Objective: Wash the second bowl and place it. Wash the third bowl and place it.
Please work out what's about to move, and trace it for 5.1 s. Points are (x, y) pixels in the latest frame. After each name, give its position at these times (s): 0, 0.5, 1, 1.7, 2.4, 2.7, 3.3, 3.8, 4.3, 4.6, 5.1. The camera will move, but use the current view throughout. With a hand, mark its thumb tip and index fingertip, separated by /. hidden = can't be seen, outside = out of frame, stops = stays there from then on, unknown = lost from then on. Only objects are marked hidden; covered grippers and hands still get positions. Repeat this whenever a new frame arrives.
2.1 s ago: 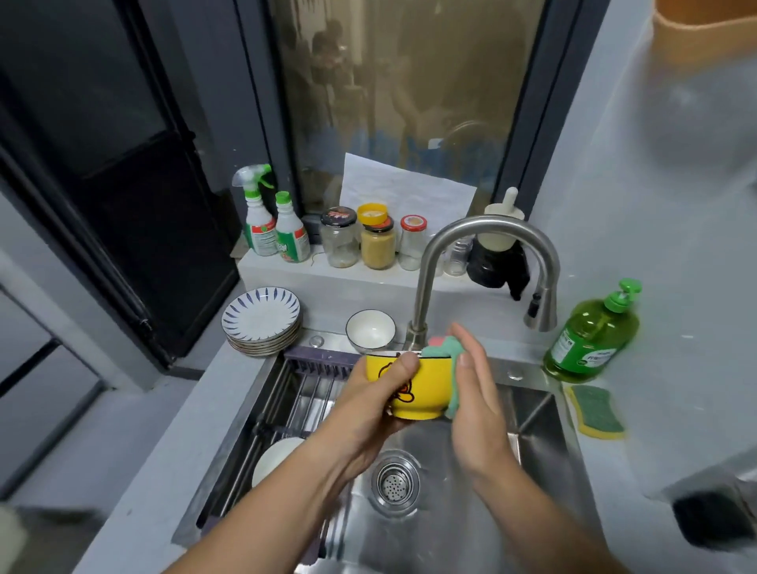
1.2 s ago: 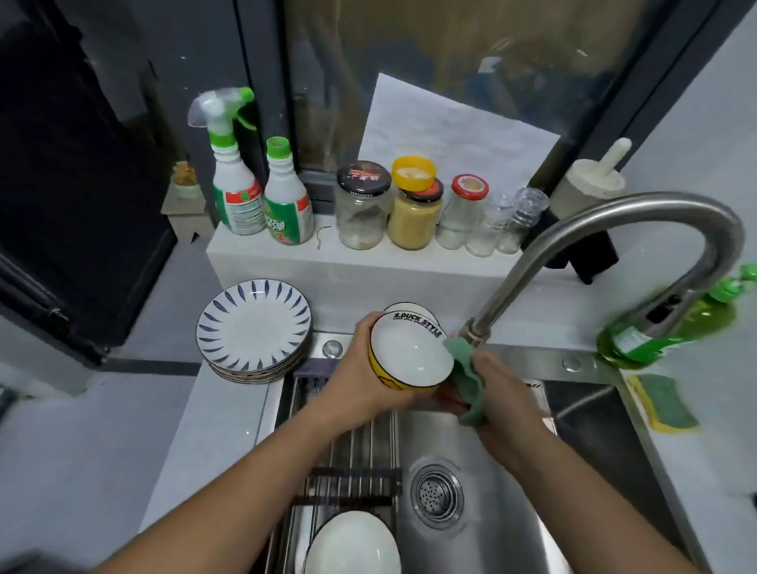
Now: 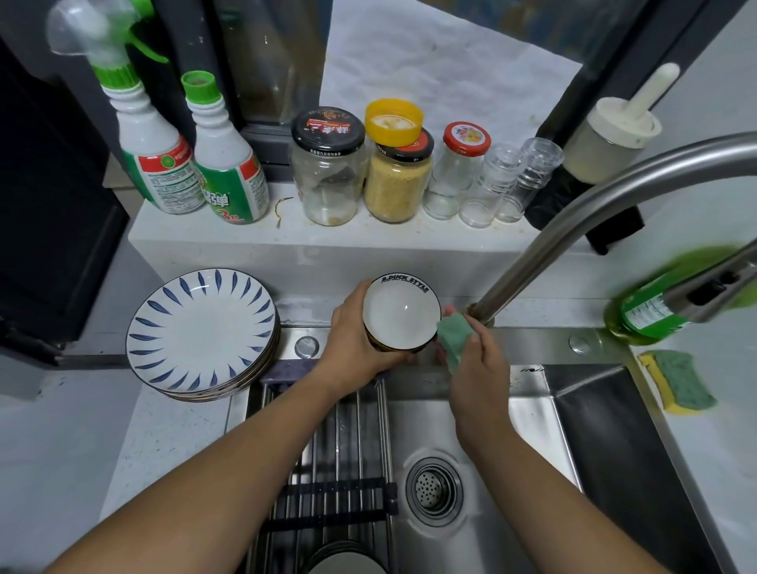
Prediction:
white ribbed bowl with dark rim: (347, 563) (347, 563) outside outside (528, 493) (625, 475) outside outside outside (720, 500) outside
green and pink dishcloth: (453, 337) (454, 388) (405, 569) outside (672, 530) outside outside outside outside outside hidden
left hand: (419, 353)/(390, 285) (417, 373)/(346, 292) outside/(304, 567) outside outside/(504, 461) outside/(669, 444) outside outside outside outside unknown
right hand: (472, 335)/(454, 314) (473, 367)/(458, 352) (411, 544)/(384, 551) outside (676, 485)/(659, 473) outside outside outside outside outside unknown

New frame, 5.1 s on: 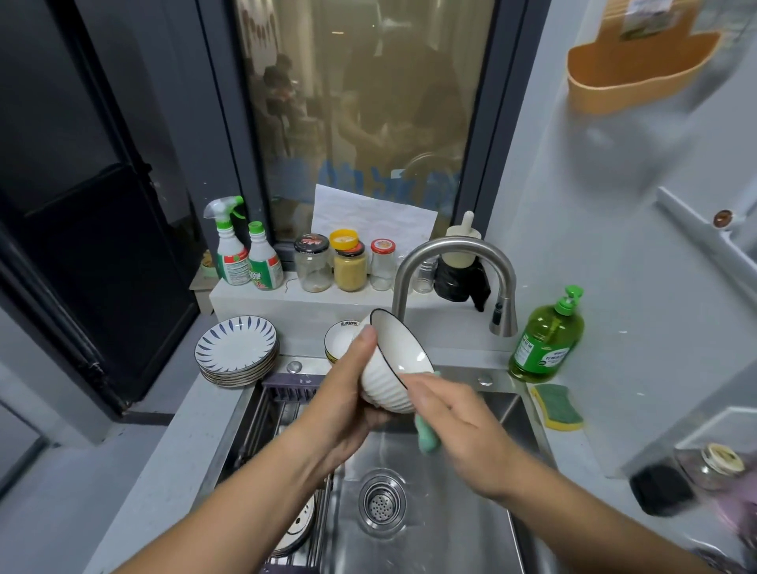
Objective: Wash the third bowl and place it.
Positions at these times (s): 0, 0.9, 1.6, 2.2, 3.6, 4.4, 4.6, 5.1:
white ribbed bowl with dark rim: (394, 362) (391, 360) (398, 357) (394, 372) (411, 375) (404, 394) (402, 370) (405, 366)
green and pink dishcloth: (426, 431) (421, 422) (432, 409) (424, 433) (464, 411) (416, 351) (452, 375) (449, 356)
left hand: (387, 329)/(408, 346) (359, 311)/(426, 357) (400, 332)/(413, 347) (400, 348)/(420, 367) (387, 370)/(411, 354) (422, 389)/(418, 373) (401, 372)/(399, 355) (398, 349)/(404, 342)
right hand: (405, 383)/(384, 400) (405, 410)/(391, 399) (421, 395)/(415, 394) (416, 415)/(414, 417) (453, 372)/(435, 366) (424, 357)/(407, 329) (449, 359)/(432, 333) (435, 355)/(439, 324)

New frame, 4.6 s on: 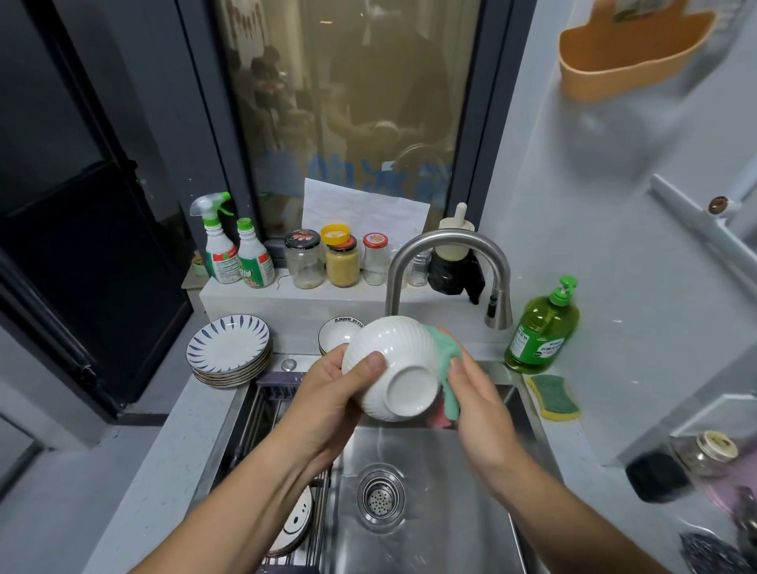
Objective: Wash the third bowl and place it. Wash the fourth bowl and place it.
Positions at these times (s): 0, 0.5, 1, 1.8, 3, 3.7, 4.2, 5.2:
white ribbed bowl with dark rim: (395, 368) (398, 364) (419, 392) (418, 379) (384, 381) (332, 333) (340, 332) (342, 332)
green and pink dishcloth: (446, 372) (443, 352) (436, 342) (450, 351) (420, 400) (358, 324) (361, 320) (363, 370)
left hand: (394, 372)/(392, 352) (391, 347)/(397, 339) (425, 375)/(421, 362) (433, 384)/(421, 375) (396, 416)/(364, 367) (330, 355)/(319, 314) (335, 353)/(333, 313) (323, 368)/(297, 336)
right hand: (443, 355)/(426, 329) (428, 352)/(432, 319) (419, 356)/(408, 331) (426, 357)/(430, 330) (427, 351)/(392, 370) (348, 324)/(351, 317) (352, 320)/(361, 309) (373, 350)/(364, 354)

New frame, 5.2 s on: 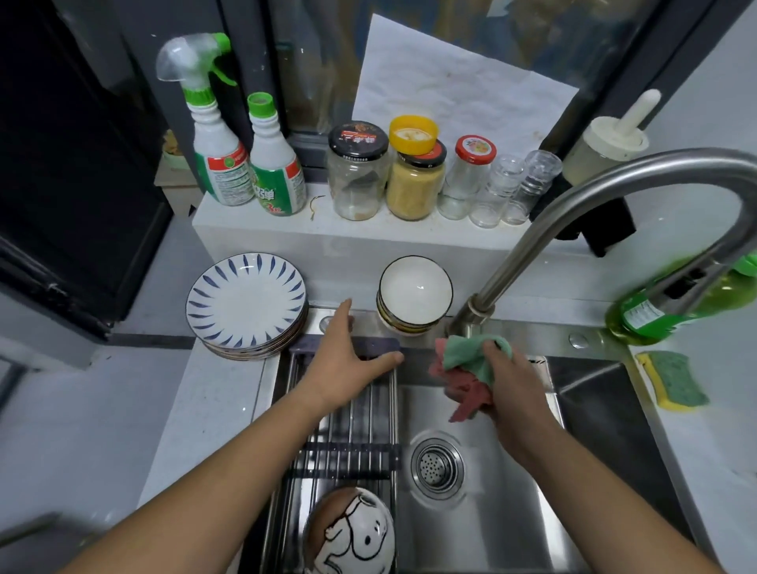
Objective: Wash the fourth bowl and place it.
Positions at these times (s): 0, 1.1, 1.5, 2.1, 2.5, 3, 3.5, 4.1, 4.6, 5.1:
Snoopy bowl: (349, 534) (348, 544) (345, 543) (393, 529) (516, 463) (659, 425) (691, 427) (695, 433) (651, 456) (620, 463)
green and pink dishcloth: (468, 369) (399, 531) (395, 530) (465, 517) (646, 468) outside outside outside outside outside
left hand: (401, 357)/(351, 299) outside/(325, 539) outside/(322, 522) outside/(365, 489) (528, 514)/(501, 419) (712, 457)/(754, 400) (727, 449)/(748, 480) (721, 448)/(713, 483) outside/(679, 427) (676, 430)/(693, 466)
right hand: (484, 340)/(468, 343) (395, 511)/(381, 522) (400, 507)/(381, 515) (480, 479)/(452, 483) (673, 429)/(631, 433) outside outside/(665, 479) outside/(692, 528) outside outside

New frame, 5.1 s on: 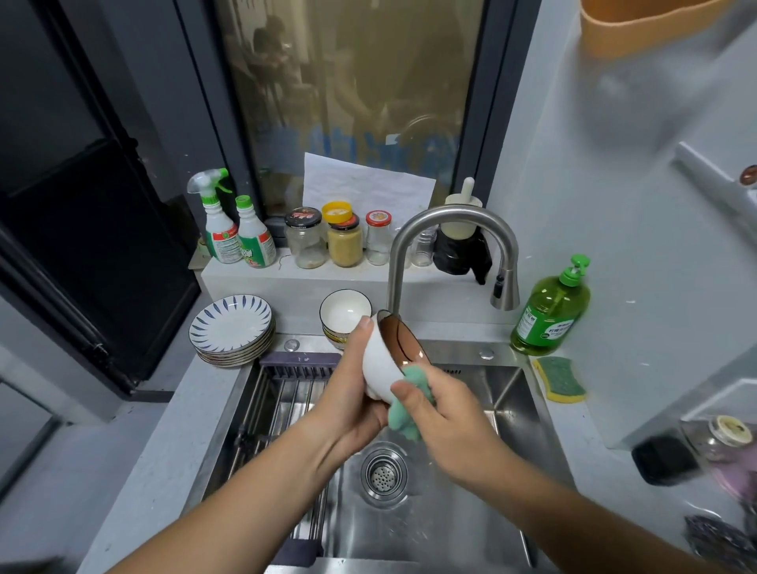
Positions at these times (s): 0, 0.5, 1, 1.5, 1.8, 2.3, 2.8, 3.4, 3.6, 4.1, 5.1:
Snoopy bowl: (392, 357) (402, 351) (394, 365) (389, 360) (395, 369) (395, 376) (398, 389) (402, 382) (409, 369) (400, 378) (411, 341)
green and pink dishcloth: (409, 400) (435, 400) (425, 396) (422, 404) (436, 412) (441, 428) (450, 427) (449, 417) (458, 397) (438, 355) (457, 338)
left hand: (372, 312)/(416, 349) (378, 312)/(422, 342) (367, 311)/(422, 372) (366, 322)/(423, 363) (405, 365)/(405, 349) (375, 322)/(431, 379) (372, 333)/(431, 389) (366, 338)/(437, 383) (394, 365)/(409, 347) (405, 384)/(399, 348) (406, 342)/(406, 336)
right hand: (393, 378)/(388, 398) (416, 389)/(421, 396) (408, 419)/(407, 404) (393, 408)/(403, 411) (409, 403)/(416, 412) (414, 421)/(421, 425) (418, 429)/(419, 434) (425, 397)/(425, 409) (435, 361)/(430, 375) (431, 370)/(421, 333) (448, 325)/(452, 295)

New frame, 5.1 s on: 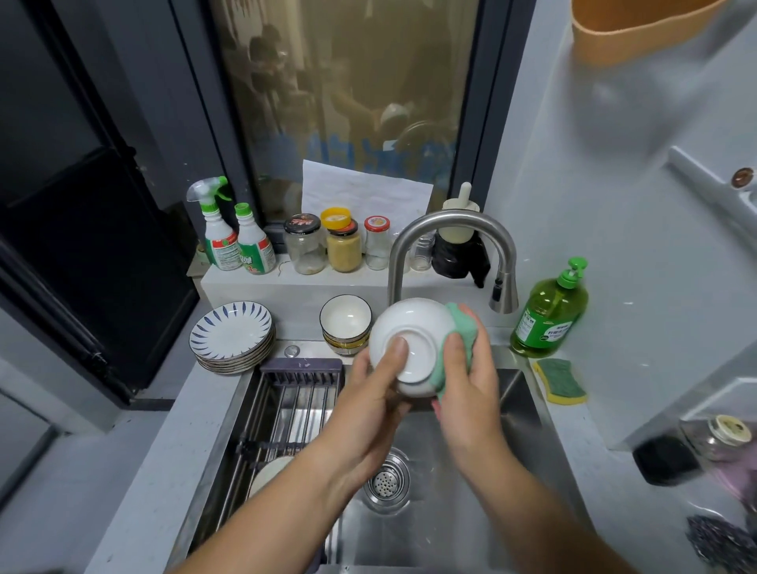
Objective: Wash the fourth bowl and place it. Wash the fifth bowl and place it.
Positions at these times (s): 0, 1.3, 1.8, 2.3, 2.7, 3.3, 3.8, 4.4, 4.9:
Snoopy bowl: (413, 346) (436, 385) (419, 365) (408, 363) (366, 370) (328, 299) (328, 300) (339, 308) (336, 309)
green and pink dishcloth: (458, 342) (438, 336) (457, 366) (449, 359) (401, 397) (364, 304) (358, 312) (363, 320) (337, 434)
left hand: (408, 347)/(407, 341) (425, 399)/(430, 354) (420, 374)/(428, 376) (427, 402)/(402, 360) (346, 350)/(351, 357) (333, 332)/(328, 286) (344, 328)/(334, 287) (350, 336)/(329, 294) (275, 429)/(271, 404)
right hand: (449, 329)/(453, 299) (424, 336)/(415, 334) (449, 360)/(455, 328) (446, 347)/(439, 319) (401, 360)/(385, 359) (364, 294)/(353, 304) (365, 303)/(352, 305) (375, 308)/(362, 305) (338, 420)/(332, 421)

